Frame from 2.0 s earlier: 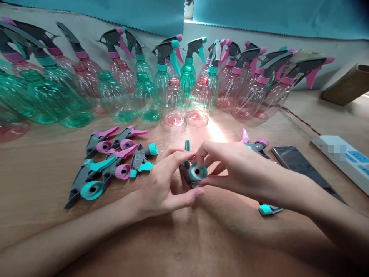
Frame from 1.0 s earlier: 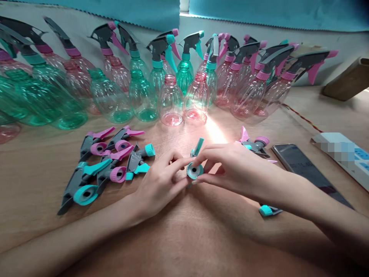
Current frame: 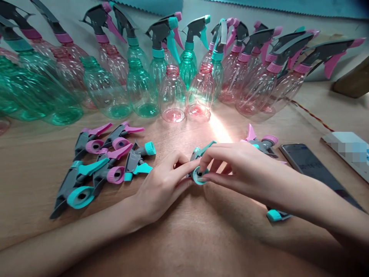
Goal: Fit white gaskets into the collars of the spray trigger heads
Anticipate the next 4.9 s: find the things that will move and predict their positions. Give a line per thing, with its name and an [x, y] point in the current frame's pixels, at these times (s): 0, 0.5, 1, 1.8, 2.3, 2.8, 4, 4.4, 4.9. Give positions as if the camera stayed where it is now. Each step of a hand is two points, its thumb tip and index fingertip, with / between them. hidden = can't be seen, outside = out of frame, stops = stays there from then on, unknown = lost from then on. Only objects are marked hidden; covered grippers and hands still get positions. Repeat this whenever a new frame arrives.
teal and grey spray trigger head: [198, 167] [197, 167] [196, 167] [192, 168] [191, 165] [191, 164] [190, 163] [191, 165] [192, 166]
left hand: [189, 176]/[206, 165] [189, 175]/[203, 165] [194, 173]/[202, 166] [189, 175]/[197, 164] [188, 173]/[194, 166] [192, 175]/[192, 172] [189, 171]/[196, 162] stops
right hand: [205, 177]/[205, 175] [206, 177]/[206, 172] [204, 178]/[191, 154] [198, 183]/[190, 157] [199, 182]/[192, 165] [202, 184]/[190, 171] [204, 174]/[217, 178] [201, 162]/[217, 163] [205, 174]/[207, 174]

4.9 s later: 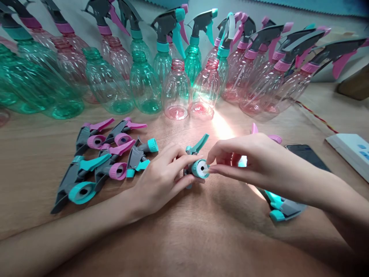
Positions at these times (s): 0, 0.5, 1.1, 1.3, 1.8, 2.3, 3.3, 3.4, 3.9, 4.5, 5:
teal and grey spray trigger head: [195, 163] [195, 163] [194, 162] [192, 160] [191, 160] [190, 160] [192, 161] [192, 161] [192, 158] [130, 141] [103, 137]
white ring gasket: [202, 168] [202, 168] [200, 168] [198, 166] [197, 165] [196, 163] [198, 166] [198, 166] [196, 164] [131, 145] [114, 145]
left hand: [194, 173]/[202, 161] [193, 173]/[202, 161] [192, 171]/[201, 161] [190, 169]/[200, 159] [189, 167]/[199, 158] [189, 167]/[197, 159] [190, 168]/[200, 159] [190, 168]/[200, 159] [191, 169]/[198, 158] [130, 161]/[130, 140] [145, 178]/[155, 160]
right hand: [210, 172]/[212, 171] [213, 171]/[210, 169] [212, 170]/[206, 164] [211, 171]/[205, 164] [209, 170]/[199, 163] [208, 168]/[196, 166] [208, 171]/[203, 164] [207, 171]/[200, 163] [202, 170]/[203, 161] [204, 190]/[200, 176] [254, 179]/[250, 156]

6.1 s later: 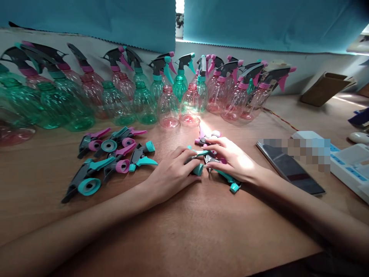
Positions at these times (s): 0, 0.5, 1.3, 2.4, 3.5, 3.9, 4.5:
teal and grey spray trigger head: [195, 163] [189, 162] [187, 156] [185, 159] [177, 152] [181, 154] [180, 155]
teal and grey spray trigger head: [233, 180] [225, 166] stops
pink and grey spray trigger head: [213, 159] [209, 152] hidden hidden hidden hidden hidden
left hand: [201, 177]/[203, 164] [190, 171]/[196, 159] [186, 162]/[190, 157] [186, 165]/[187, 161] [177, 160]/[181, 149] [175, 161]/[184, 149] [176, 161]/[183, 152]
right hand: [206, 166]/[202, 149] [209, 141]/[209, 142] [194, 162]/[194, 159] [193, 165]/[195, 158] [188, 156]/[181, 156] [188, 155]/[184, 156] [189, 160]/[185, 155]

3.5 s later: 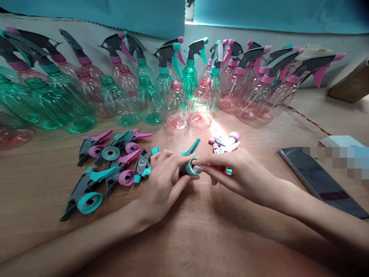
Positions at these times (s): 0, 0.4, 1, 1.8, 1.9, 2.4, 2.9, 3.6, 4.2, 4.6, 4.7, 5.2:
teal and grey spray trigger head: [190, 164] [194, 166] [194, 167] [198, 174] [199, 174] [200, 176] [197, 172] stops
white ring gasket: [195, 168] [198, 170] [197, 171] [203, 179] [203, 179] [205, 182] [203, 176] [199, 171] [203, 170] [200, 172] stops
left hand: [189, 172]/[195, 161] [187, 173]/[198, 161] [188, 173]/[198, 164] [198, 180]/[201, 175] [199, 181]/[201, 175] [198, 182]/[202, 175] [195, 179]/[203, 169] [198, 179]/[200, 168] stops
right hand: [205, 171]/[195, 170] [204, 170]/[198, 169] [204, 175]/[200, 168] [207, 180]/[207, 178] [208, 180]/[208, 178] [215, 179]/[209, 180] [211, 174]/[212, 173] [209, 175]/[207, 173] [213, 180]/[212, 175] [212, 178]/[207, 177] stops

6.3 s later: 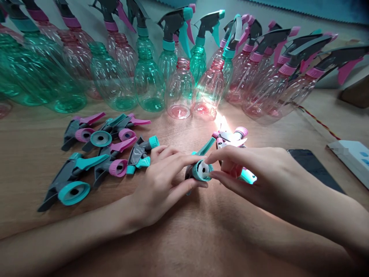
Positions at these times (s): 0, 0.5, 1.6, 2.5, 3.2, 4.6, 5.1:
teal and grey spray trigger head: [198, 168] [198, 168] [196, 168] [197, 168] [161, 170] [119, 150] [119, 150]
pink and grey spray trigger head: [233, 137] [233, 137] [233, 137] [233, 137] [233, 137] [236, 137] [242, 138]
white ring gasket: [205, 170] [203, 170] [202, 172] [203, 172] [168, 173] [128, 153] [128, 153]
left hand: [198, 177]/[204, 166] [198, 177]/[204, 164] [200, 179]/[204, 165] [201, 180]/[207, 164] [162, 191]/[165, 169] [236, 184]/[243, 171] [242, 191]/[235, 188]
right hand: [215, 176]/[211, 169] [217, 175]/[209, 171] [215, 176]/[210, 171] [217, 173]/[208, 172] [218, 197]/[202, 184] [245, 148]/[237, 138] [240, 152]/[245, 145]

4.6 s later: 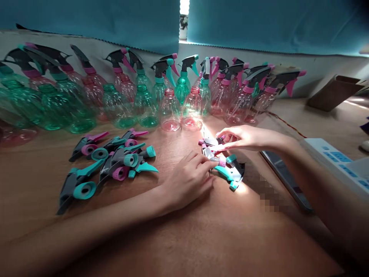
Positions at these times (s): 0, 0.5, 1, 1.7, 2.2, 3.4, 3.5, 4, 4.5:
teal and grey spray trigger head: [234, 173] [234, 173] [239, 194] [212, 194] [224, 181] [222, 177] stops
pink and grey spray trigger head: [212, 155] [212, 155] [212, 158] [210, 158] [205, 150] [185, 169] stops
left hand: [214, 177]/[219, 167] [220, 184]/[217, 183] [224, 193]/[216, 185] [198, 184]/[200, 176] [216, 181]/[209, 179] [194, 176]/[194, 162] stops
right hand: [220, 149]/[217, 143] [217, 153]/[224, 148] [218, 158]/[219, 153] [215, 170]/[222, 165] [211, 154]/[211, 156] [202, 173]/[202, 164] [201, 173]/[203, 161] [195, 179]/[201, 160] [197, 176]/[200, 162]

